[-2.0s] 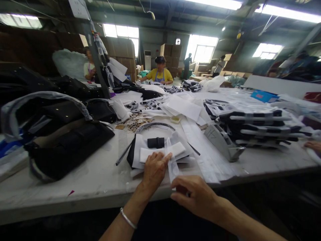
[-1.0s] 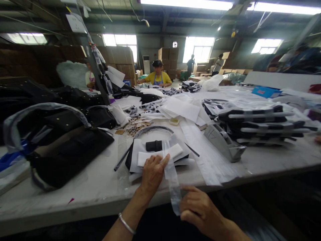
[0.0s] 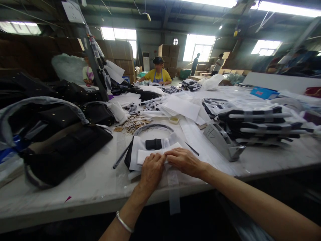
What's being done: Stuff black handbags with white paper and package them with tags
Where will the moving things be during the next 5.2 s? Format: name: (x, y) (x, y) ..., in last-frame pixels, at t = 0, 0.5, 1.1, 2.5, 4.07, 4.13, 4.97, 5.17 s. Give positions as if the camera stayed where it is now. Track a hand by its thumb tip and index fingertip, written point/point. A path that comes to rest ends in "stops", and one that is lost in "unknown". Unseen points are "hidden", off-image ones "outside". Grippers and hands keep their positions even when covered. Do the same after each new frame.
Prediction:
translucent white wrapping strip: (168, 154) (170, 154) (169, 153) (176, 180) (171, 150) stops
piece of clear tape: hidden hidden hidden hidden hidden hidden (240, 138) (246, 153)
left hand: (162, 163)/(166, 155) (163, 164)/(168, 153) (171, 162)/(167, 158) (167, 163)/(171, 158) (168, 165)/(172, 156) (167, 165)/(172, 156) (163, 164)/(172, 155) (162, 165)/(172, 155)
right hand: (170, 162)/(167, 162) (172, 164)/(174, 162) (168, 159)/(168, 159) (176, 174)/(170, 177) (206, 128)/(206, 130) (223, 128)/(223, 130) (244, 137)/(247, 142) (243, 148)/(250, 155)

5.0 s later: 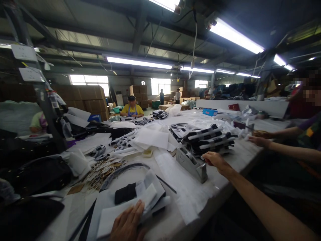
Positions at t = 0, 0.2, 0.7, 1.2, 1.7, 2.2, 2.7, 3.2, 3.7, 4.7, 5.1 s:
translucent white wrapping strip: (144, 197) (144, 196) (142, 196) (145, 199) (143, 197) (141, 198) (143, 197) (142, 198) (142, 202) stops
piece of clear tape: (200, 158) (208, 171) (174, 175) (138, 190) (137, 177) (142, 190) (139, 185) (134, 181) (131, 188) (135, 214) (142, 190)
left hand: (137, 223)/(144, 204) (136, 224)/(145, 204) (143, 230)/(145, 205) (148, 234)/(146, 205) (149, 234)/(146, 205) (144, 232)/(145, 203) (148, 233)/(146, 204) (151, 227)/(144, 203) (145, 220)/(143, 203) stops
right hand: (201, 157)/(205, 161) (205, 168)/(211, 172) (176, 178)/(179, 181) (142, 193)/(141, 186) (139, 174)/(136, 171) (144, 191)/(139, 189) (141, 185)/(138, 183) (138, 175)/(135, 175) (136, 189)/(129, 186) (143, 205)/(139, 214) (147, 184)/(141, 187)

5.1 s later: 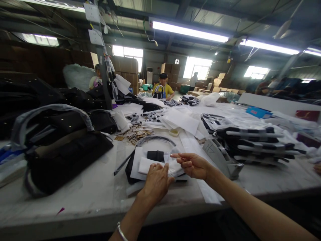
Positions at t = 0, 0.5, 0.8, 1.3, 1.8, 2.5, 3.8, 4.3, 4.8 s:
piece of clear tape: (173, 158) (168, 154) (164, 154) (165, 160) (164, 160) (164, 151) (165, 159) (165, 161) (165, 150)
left hand: (173, 178)/(170, 167) (170, 169)/(169, 172) (167, 165)/(166, 160) (167, 163)/(166, 164) (165, 163)/(165, 167) (166, 165)/(166, 170) (164, 165)/(165, 168) (165, 165)/(165, 167) (165, 165)/(167, 158)
right hand: (178, 155)/(173, 155) (172, 151)/(167, 151) (172, 153)/(163, 152) (172, 163)/(166, 157) (170, 164)/(165, 157) (174, 155)/(163, 155) (165, 162)/(162, 154) (164, 160)/(163, 160) (169, 145)/(169, 149)

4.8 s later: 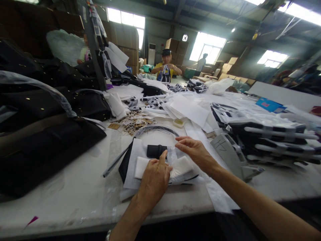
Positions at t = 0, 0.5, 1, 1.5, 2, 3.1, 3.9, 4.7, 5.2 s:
flat black handbag wrapped in white padding: (158, 162) (159, 162) (159, 162) (159, 161) (159, 162) (156, 162) (162, 168) stops
left hand: (169, 167)/(173, 158) (173, 173)/(179, 171) (173, 172)/(179, 168) (173, 172)/(180, 167) (173, 173)/(180, 168) (166, 180)/(168, 168) (142, 193)/(157, 178) (144, 190)/(153, 182) (142, 199)/(154, 185)
right hand: (177, 144)/(177, 147) (172, 156)/(175, 158) (172, 153)/(171, 154) (172, 156)/(170, 151) (171, 144)/(169, 142) (165, 180)/(164, 162) (163, 188)/(156, 173) (199, 172)/(183, 164) (193, 175)/(185, 160)

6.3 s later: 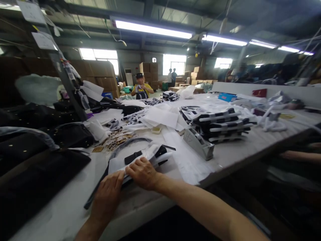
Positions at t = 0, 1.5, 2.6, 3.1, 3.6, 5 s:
flat black handbag wrapped in white padding: (137, 163) (133, 157) (134, 156) (142, 163) (143, 161) (147, 159)
left hand: (119, 185)/(126, 171) (111, 181)/(108, 171) (113, 179)/(113, 168) (136, 184)/(141, 174) (137, 181)/(143, 172) (137, 179)/(142, 170)
right hand: (128, 173)/(127, 170) (156, 166)/(157, 160) (135, 181)/(132, 178) (143, 164)/(140, 165) unknown

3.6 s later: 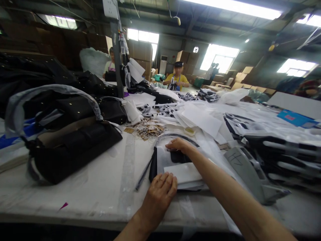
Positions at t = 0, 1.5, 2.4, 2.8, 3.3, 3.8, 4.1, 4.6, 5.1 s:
flat black handbag wrapped in white padding: (181, 167) (187, 168) (190, 167) (189, 168) (191, 170) (191, 168) (189, 167) (188, 168) (185, 168)
translucent white wrapping strip: hidden (170, 165) (176, 166) (177, 164) (178, 166) (178, 235) (172, 234) (179, 237) (176, 165)
left hand: (172, 190)/(177, 179) (170, 185)/(178, 178) (166, 186)/(177, 176) (167, 187)/(178, 175) (172, 186)/(180, 181) (168, 182)/(178, 177) (169, 183)/(178, 179) (170, 184)/(177, 179) (170, 187)/(177, 180)

